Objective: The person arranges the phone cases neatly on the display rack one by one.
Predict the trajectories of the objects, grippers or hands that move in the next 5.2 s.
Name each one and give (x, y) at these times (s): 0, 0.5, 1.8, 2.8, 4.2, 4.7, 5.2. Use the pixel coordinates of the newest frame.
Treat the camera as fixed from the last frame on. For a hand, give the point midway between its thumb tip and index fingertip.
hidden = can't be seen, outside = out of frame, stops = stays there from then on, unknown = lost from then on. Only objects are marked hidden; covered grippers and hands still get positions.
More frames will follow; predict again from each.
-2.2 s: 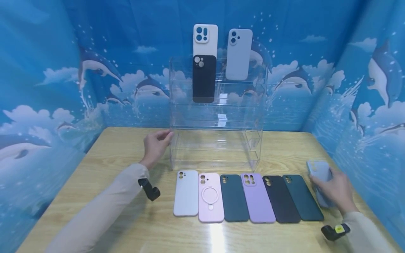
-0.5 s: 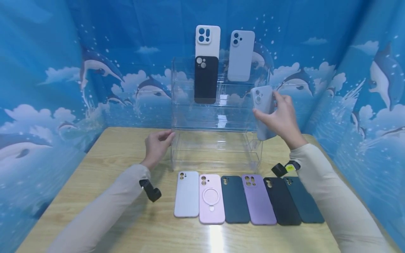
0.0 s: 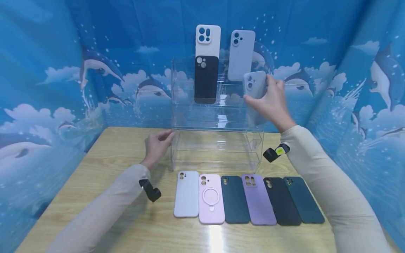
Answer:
light blue phone case: (256, 98) (249, 79) (241, 81) stops
right hand: (255, 82) (250, 65) (242, 68) (241, 72) (278, 119) (298, 156) (306, 179)

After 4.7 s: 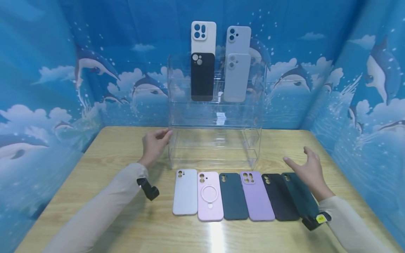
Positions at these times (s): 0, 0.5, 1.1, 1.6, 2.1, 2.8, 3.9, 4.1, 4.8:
dark green phone case: (301, 195) (301, 195) (301, 195) (301, 194) (302, 189) (284, 155) (227, 112) (220, 104) (205, 95)
right hand: (296, 151) (303, 175) (297, 180) (296, 180) (299, 174) (283, 138) (227, 94) (220, 87) (206, 80)

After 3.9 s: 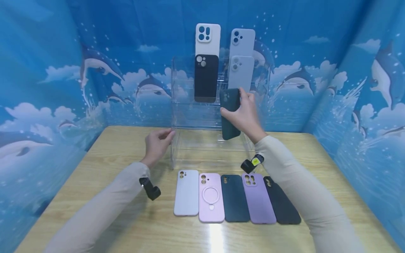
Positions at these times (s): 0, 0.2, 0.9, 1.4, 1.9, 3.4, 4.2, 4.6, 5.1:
dark green phone case: (230, 114) (223, 106) (209, 97) (206, 103) stops
right hand: (230, 96) (224, 89) (209, 81) (206, 88) (206, 88) (235, 109) (272, 143) (278, 170) (276, 183)

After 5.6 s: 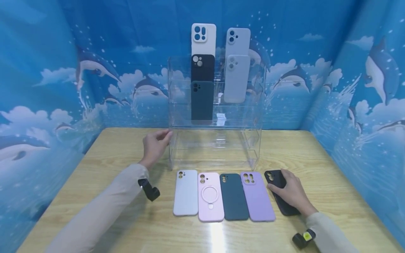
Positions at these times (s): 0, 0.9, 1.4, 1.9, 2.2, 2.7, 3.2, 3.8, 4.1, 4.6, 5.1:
black phone case: (282, 193) (286, 173) (276, 143) (258, 118) (250, 107) (240, 95) (237, 97) (235, 103) stops
right hand: (275, 177) (280, 156) (272, 125) (256, 100) (249, 89) (241, 78) (239, 81) (236, 87) (236, 87) stops

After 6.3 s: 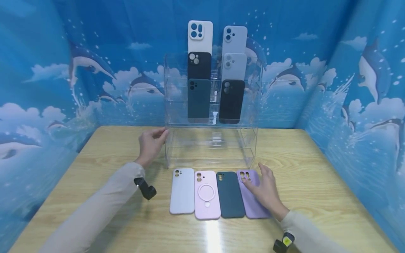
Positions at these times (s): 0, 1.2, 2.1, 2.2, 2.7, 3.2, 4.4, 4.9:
purple phone case: (254, 194) (254, 194) (259, 181) (256, 174) (235, 141) (213, 121) (199, 122) (199, 123)
right hand: (252, 172) (249, 178) (253, 161) (252, 155) (232, 124) (214, 102) (198, 106) (199, 108)

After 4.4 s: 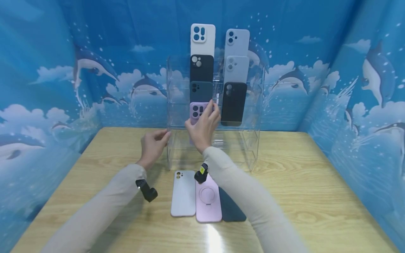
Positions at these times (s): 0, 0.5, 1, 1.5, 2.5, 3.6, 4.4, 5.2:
dark teal phone case: (232, 199) (232, 199) (232, 199) (232, 199) (232, 199) (232, 197) (238, 197) (239, 191)
right hand: (200, 109) (201, 110) (199, 110) (200, 110) (225, 166) (225, 182) (228, 182) (229, 174)

